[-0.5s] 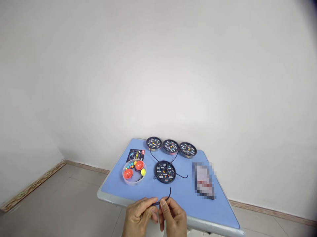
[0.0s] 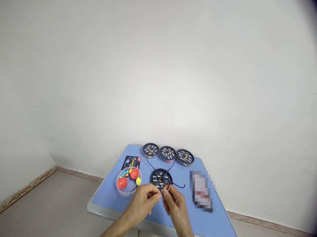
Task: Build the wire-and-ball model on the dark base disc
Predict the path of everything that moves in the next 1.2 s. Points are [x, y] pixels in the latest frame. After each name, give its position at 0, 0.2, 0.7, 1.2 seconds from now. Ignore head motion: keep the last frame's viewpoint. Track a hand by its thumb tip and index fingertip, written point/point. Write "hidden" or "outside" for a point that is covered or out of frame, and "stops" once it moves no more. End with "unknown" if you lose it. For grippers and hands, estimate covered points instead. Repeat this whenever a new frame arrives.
curved black wire arm: [164, 192] [166, 171] [166, 166] [166, 164]
small black connector sleeve: [160, 193] [164, 173] stops
left hand: [162, 192]/[161, 202] [165, 171]/[165, 177] [161, 174]/[164, 171] [163, 173]/[163, 175]
right hand: [163, 188]/[163, 198] [165, 166]/[166, 175] [162, 162]/[162, 162] [160, 165]/[160, 164]

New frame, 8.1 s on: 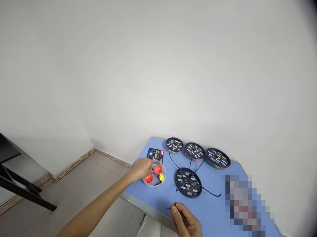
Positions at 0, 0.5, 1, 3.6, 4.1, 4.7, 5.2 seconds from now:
curved black wire arm: hidden hidden hidden [178, 187] [179, 201] [195, 208] [196, 207]
small black connector sleeve: hidden hidden [149, 168] [167, 189] [171, 207] [171, 208] [176, 210]
left hand: [149, 170]/[149, 174] [150, 171]/[151, 174] [148, 164]/[149, 167] [167, 191]/[167, 190] [172, 205]/[174, 207] [169, 211]/[174, 207] [175, 212]/[179, 207]

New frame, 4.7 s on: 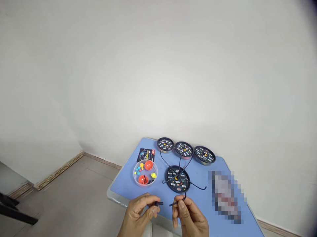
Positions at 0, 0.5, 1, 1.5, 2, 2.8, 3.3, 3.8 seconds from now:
curved black wire arm: [180, 201] [181, 200] [179, 201] [178, 210] [195, 206] [189, 204] [187, 205] [185, 209]
small black connector sleeve: [159, 203] [163, 205] [169, 202] [174, 201] [173, 203] [175, 204] [175, 205] [176, 212]
left hand: [157, 206]/[162, 202] [162, 207]/[166, 202] [168, 202]/[172, 200] [175, 204]/[178, 200] [173, 204]/[177, 200] [173, 206]/[180, 201] [173, 207]/[179, 204] [176, 215]/[180, 213]
right hand: [182, 201]/[175, 198] [180, 201]/[174, 199] [182, 204]/[176, 211] [177, 209]/[173, 203] [195, 206]/[188, 207] [188, 203]/[184, 206] [185, 203]/[182, 207] [183, 205]/[179, 211]

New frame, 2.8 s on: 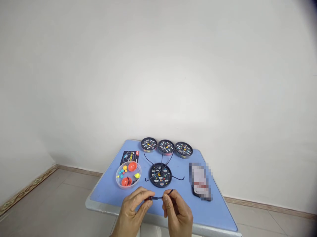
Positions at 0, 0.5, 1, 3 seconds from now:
curved black wire arm: [166, 196] [165, 197] [164, 201] [163, 170]
small black connector sleeve: [154, 198] [154, 200] [155, 206] [162, 168]
left hand: [152, 201]/[158, 194] [152, 202]/[157, 197] [155, 209]/[159, 206] [160, 170]/[164, 171]
right hand: [165, 195]/[162, 198] [163, 195]/[160, 200] [162, 198]/[159, 205] [163, 168]/[161, 172]

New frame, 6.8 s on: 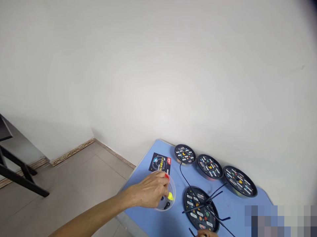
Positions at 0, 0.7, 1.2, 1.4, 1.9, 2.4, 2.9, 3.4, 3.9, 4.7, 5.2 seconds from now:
small black connector sleeve: hidden hidden [164, 194] [166, 194] [179, 235] outside outside outside outside outside outside
left hand: [160, 193]/[168, 201] [163, 200]/[165, 199] [164, 196]/[170, 198] [166, 195]/[174, 197] [179, 236]/outside outside outside outside outside outside outside

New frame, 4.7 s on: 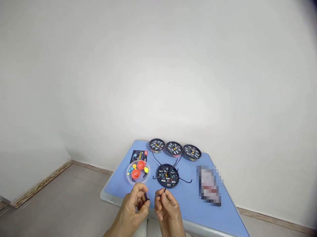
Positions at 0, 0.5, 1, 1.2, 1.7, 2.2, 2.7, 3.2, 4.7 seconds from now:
short curved black wire arm: [162, 193] [162, 194] [163, 196] [163, 197] [167, 197] [168, 197] [166, 198] [164, 196] [168, 162]
small black connector sleeve: [146, 197] [147, 197] [148, 200] [148, 200] [153, 200] [153, 199] [154, 200] [156, 198] [167, 164]
left hand: [149, 200]/[149, 193] [148, 198]/[154, 193] [147, 201]/[149, 198] [147, 199]/[151, 195] [151, 200]/[155, 197] [153, 200]/[156, 198] [154, 200]/[158, 198] [154, 199]/[159, 196] [170, 164]/[167, 163]
right hand: [163, 193]/[158, 192] [162, 193]/[157, 193] [163, 196]/[158, 195] [163, 197]/[159, 195] [166, 197]/[162, 195] [167, 198]/[163, 196] [166, 198]/[162, 197] [163, 197]/[160, 197] [166, 158]/[165, 164]

